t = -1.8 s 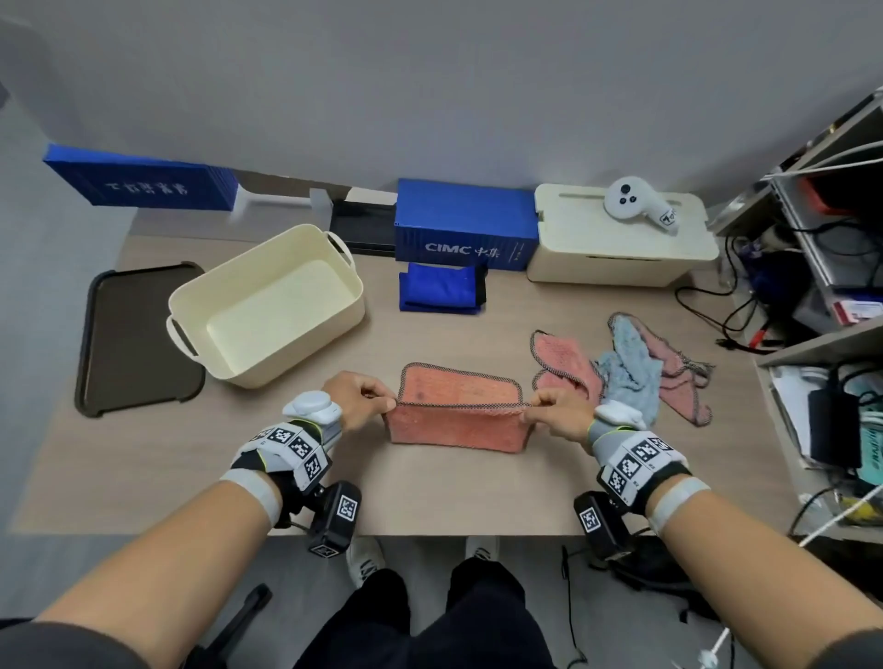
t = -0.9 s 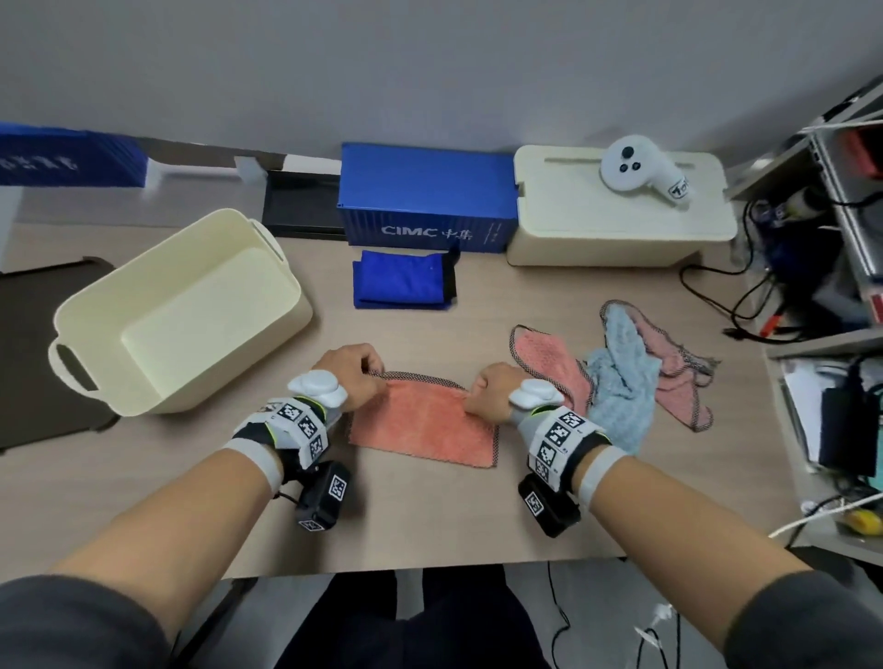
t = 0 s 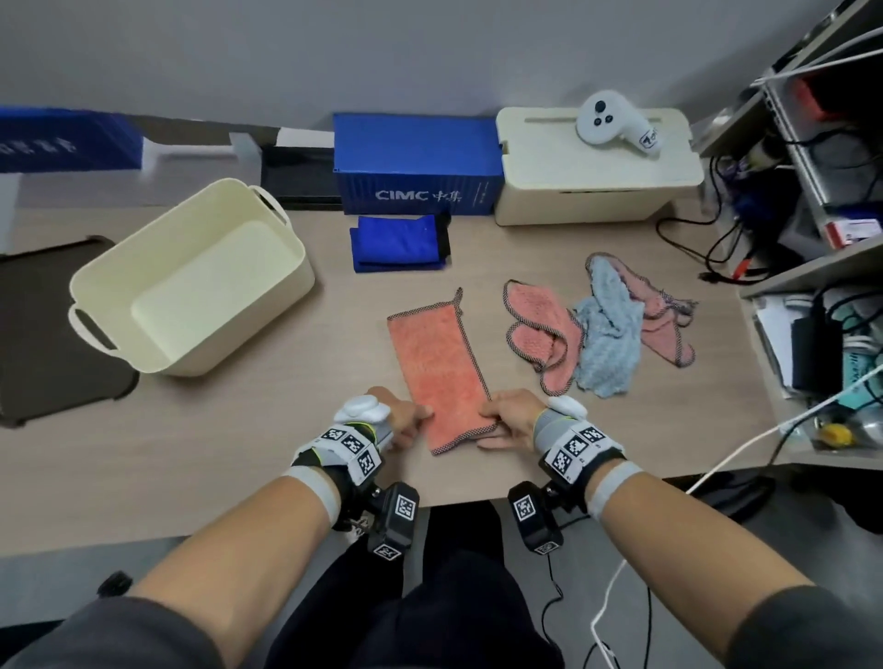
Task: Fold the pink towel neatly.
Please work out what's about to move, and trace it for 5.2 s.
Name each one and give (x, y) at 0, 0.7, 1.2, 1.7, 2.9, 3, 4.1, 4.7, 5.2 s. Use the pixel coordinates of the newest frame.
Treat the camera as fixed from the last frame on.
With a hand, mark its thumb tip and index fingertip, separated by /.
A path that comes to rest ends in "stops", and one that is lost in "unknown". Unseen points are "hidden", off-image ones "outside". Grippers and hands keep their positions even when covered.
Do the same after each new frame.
salmon-pink towel with gray trim: (441, 375) (441, 392) (440, 350) (439, 342) (437, 343) (438, 349) (445, 401) (437, 416) (440, 412)
left hand: (431, 409)/(417, 421) (416, 436)/(417, 447) (394, 372)/(406, 359) (409, 332)/(413, 336) (416, 340)/(404, 331) (424, 368)/(414, 339) (420, 451)/(422, 456) (409, 460)/(387, 467) (414, 464)/(413, 473)
right hand: (479, 415)/(480, 410) (482, 431)/(485, 432) (480, 363)/(467, 349) (457, 330)/(473, 329) (469, 350)/(482, 341) (478, 367)/(476, 352) (483, 448)/(480, 443) (464, 454)/(486, 462) (458, 440)/(470, 456)

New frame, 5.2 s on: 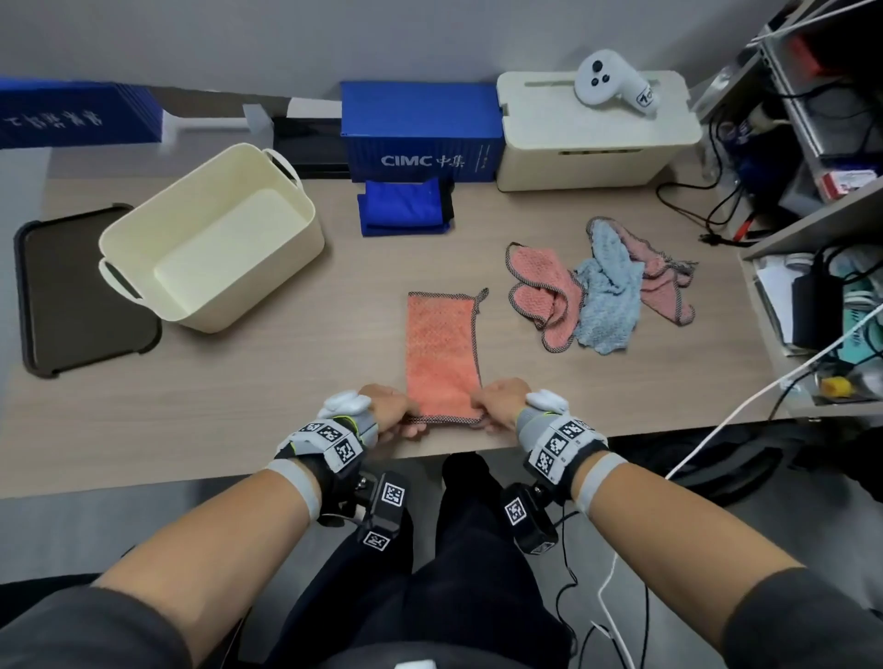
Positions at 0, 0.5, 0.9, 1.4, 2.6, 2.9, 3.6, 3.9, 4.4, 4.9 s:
salmon-pink towel with gray trim: (443, 356) (444, 322) (445, 315) (421, 297) (396, 273) stops
pink towel with gray trim: (544, 294) (544, 294) (544, 294) (544, 294) (471, 292) (484, 312) (521, 248) (524, 231) (491, 323) (490, 341)
left hand: (420, 412)/(419, 421) (434, 340)/(427, 338) (427, 296)/(412, 301) (411, 296)/(396, 298) (480, 272)/(458, 215) (472, 241)/(455, 247) (462, 221)/(465, 210) (453, 191)/(459, 182) (445, 366)/(448, 358) (443, 327)/(440, 323)
right hand: (462, 391)/(474, 408) (490, 349)/(469, 342) (461, 311)/(474, 312) (439, 303)/(459, 303) (485, 249)/(482, 256) (488, 277)/(490, 265) (611, 196)/(606, 204) (619, 174)/(617, 173) (582, 348)/(584, 351) (561, 318)/(566, 321)

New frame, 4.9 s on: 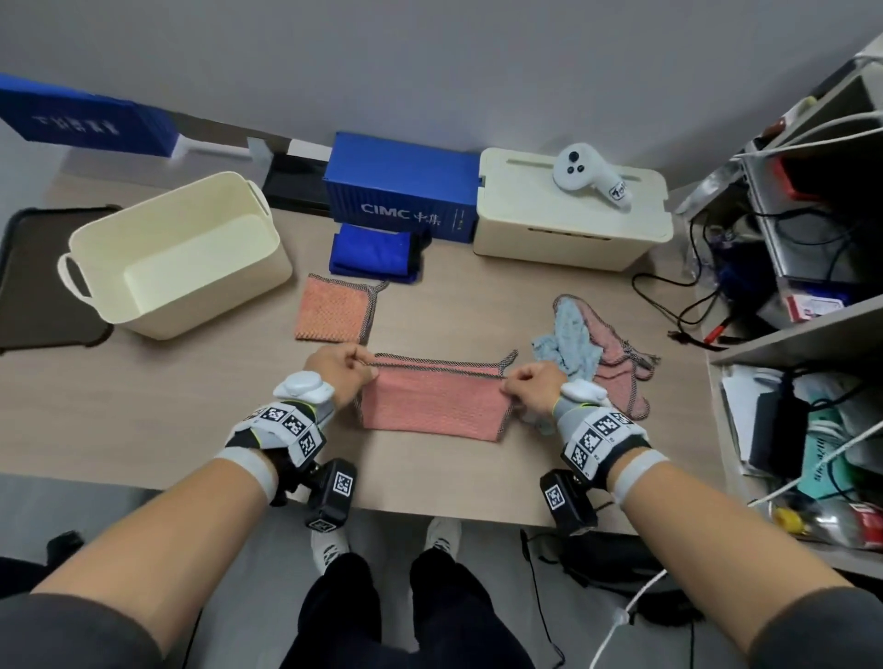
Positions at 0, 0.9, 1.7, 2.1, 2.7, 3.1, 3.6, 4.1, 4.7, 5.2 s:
pink towel with gray trim: (436, 397) (432, 407) (414, 411) (421, 410) (415, 438) (416, 426) (417, 411) (419, 416) (416, 428) (428, 433)
left hand: (378, 375)/(374, 371) (379, 394)/(368, 400) (364, 395)/(356, 389) (370, 383)/(363, 380) (359, 473)/(351, 467) (365, 415)/(353, 416) (359, 380)/(353, 382) (366, 398)/(360, 401) (378, 463)/(378, 469) (404, 464)/(408, 464)
right hand: (502, 389)/(505, 393) (498, 413)/(498, 406) (476, 424)/(492, 428) (480, 384)/(493, 386) (486, 462)/(495, 457) (475, 405)/(486, 404) (482, 382)/(489, 385) (475, 422)/(498, 403) (470, 428)/(477, 447) (449, 472)/(446, 487)

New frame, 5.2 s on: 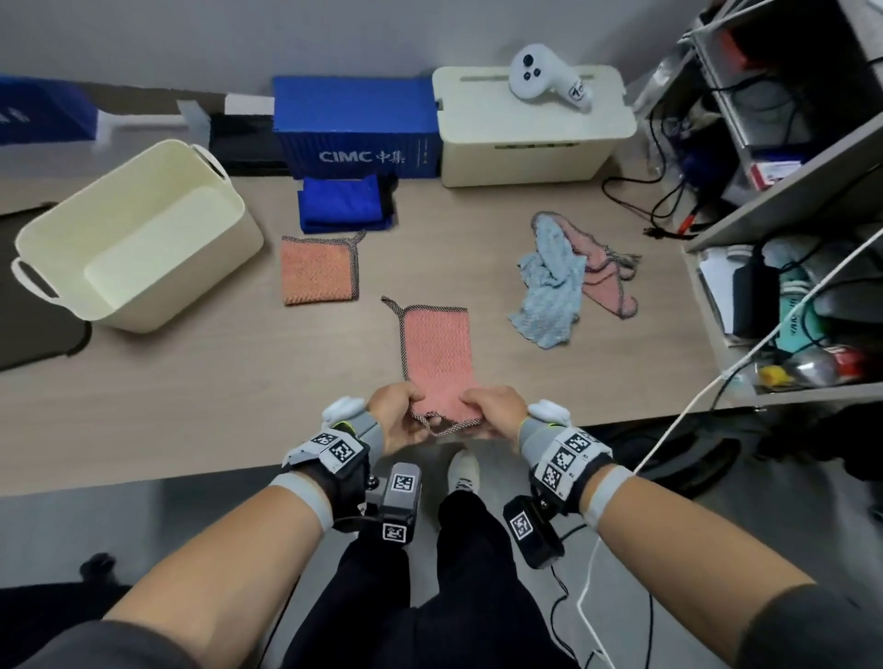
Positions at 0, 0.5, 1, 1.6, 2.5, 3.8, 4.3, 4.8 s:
pink towel with gray trim: (439, 364) (436, 351) (440, 328) (440, 331) (306, 240) (294, 233) (299, 250) (305, 248)
left hand: (421, 399)/(426, 398) (400, 388)/(415, 386) (416, 313)/(405, 331) (422, 331)/(407, 342) (286, 258)/(278, 230) (278, 231)/(284, 235) (277, 280)/(280, 262) (341, 272)/(333, 251)
right hand: (466, 397)/(466, 410) (484, 376)/(462, 379) (460, 317)/(469, 329) (455, 326)/(463, 324) (350, 253)/(345, 232) (334, 235)/(330, 243) (349, 258)/(349, 249) (458, 244)/(465, 238)

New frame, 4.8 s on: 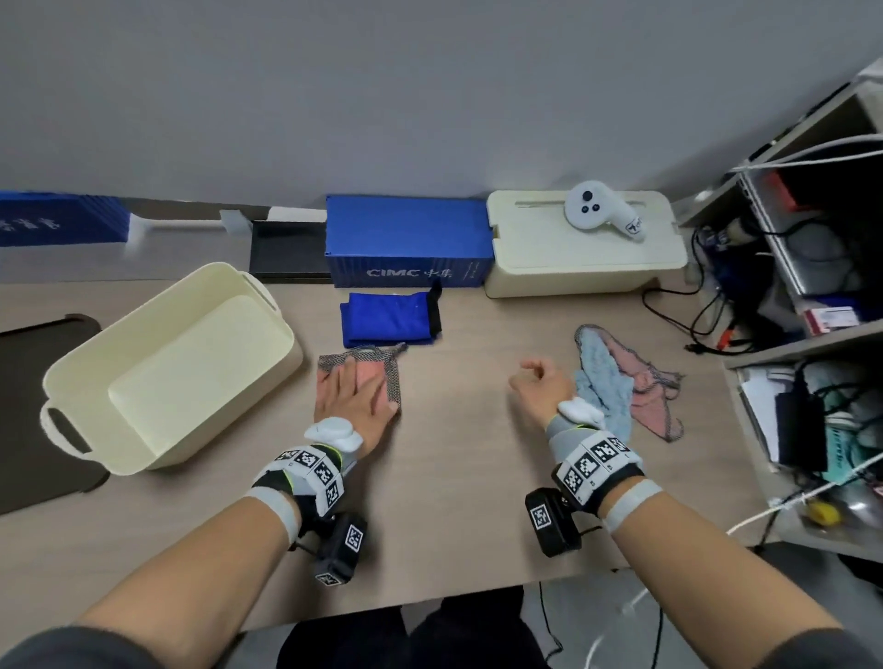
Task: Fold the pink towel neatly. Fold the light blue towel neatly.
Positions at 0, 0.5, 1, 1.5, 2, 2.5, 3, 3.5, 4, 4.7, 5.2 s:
light blue towel: (604, 382) (565, 402) (572, 358) (574, 366) (528, 321) (508, 357) (567, 350) (615, 326) (528, 449) (514, 413) (593, 297)
left hand: (392, 401)/(380, 372) (500, 385)/(494, 373) (510, 319)/(501, 328) (627, 305)/(651, 302) (588, 244)/(639, 241) (444, 274)/(468, 246) (486, 273)/(477, 294) (492, 272)/(512, 278) (450, 424)/(444, 432) (445, 364)/(446, 376) (492, 230)/(504, 248)
right hand: (516, 378)/(522, 367) (574, 399)/(569, 380) (626, 366)/(626, 349) (609, 351)/(572, 281) (542, 354)/(526, 306) (609, 364)/(628, 360) (681, 337)/(698, 335) (730, 332)/(751, 332) (627, 450)/(633, 455) (595, 380)/(599, 383) (722, 265)/(714, 271)

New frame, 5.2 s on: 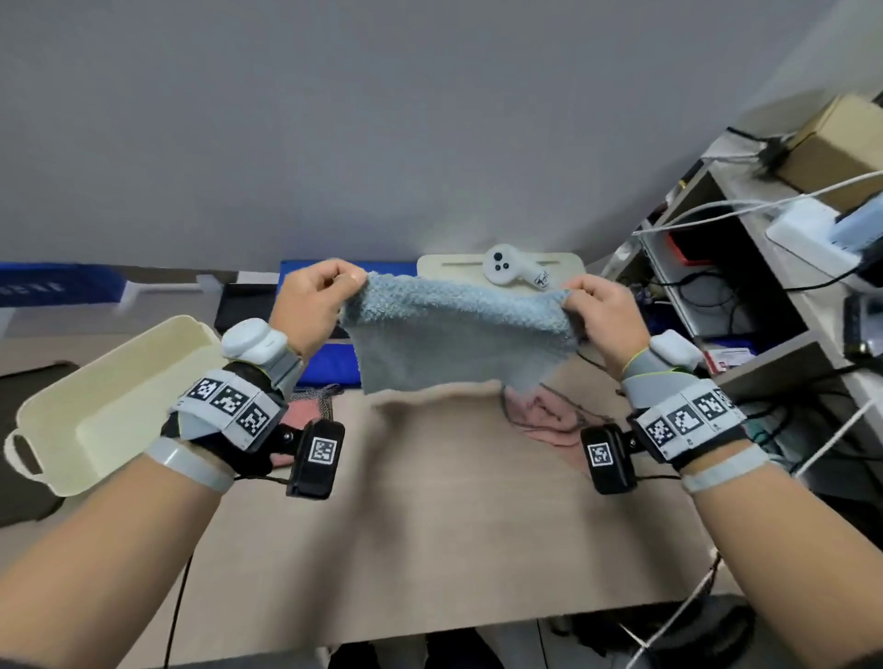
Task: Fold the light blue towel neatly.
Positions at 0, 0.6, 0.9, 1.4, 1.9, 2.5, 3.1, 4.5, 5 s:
light blue towel: (459, 331) (444, 466) (441, 461) (437, 461) (440, 452) (460, 456) (456, 448) (448, 424) (446, 429)
left hand: (360, 276)/(366, 289) (370, 457)/(366, 467) (373, 422)/(371, 431) (380, 435)/(374, 418) (408, 385)/(396, 374) (441, 493)/(430, 502) (443, 479)/(444, 487) (421, 390)/(408, 413) (436, 416)/(418, 421)
right hand: (562, 302)/(555, 307) (525, 475)/(530, 478) (513, 437)/(516, 443) (493, 434)/(492, 423) (482, 472)/(475, 465) (499, 496)/(493, 490) (488, 465)/(475, 454) (481, 396)/(487, 411) (462, 420)/(472, 428)

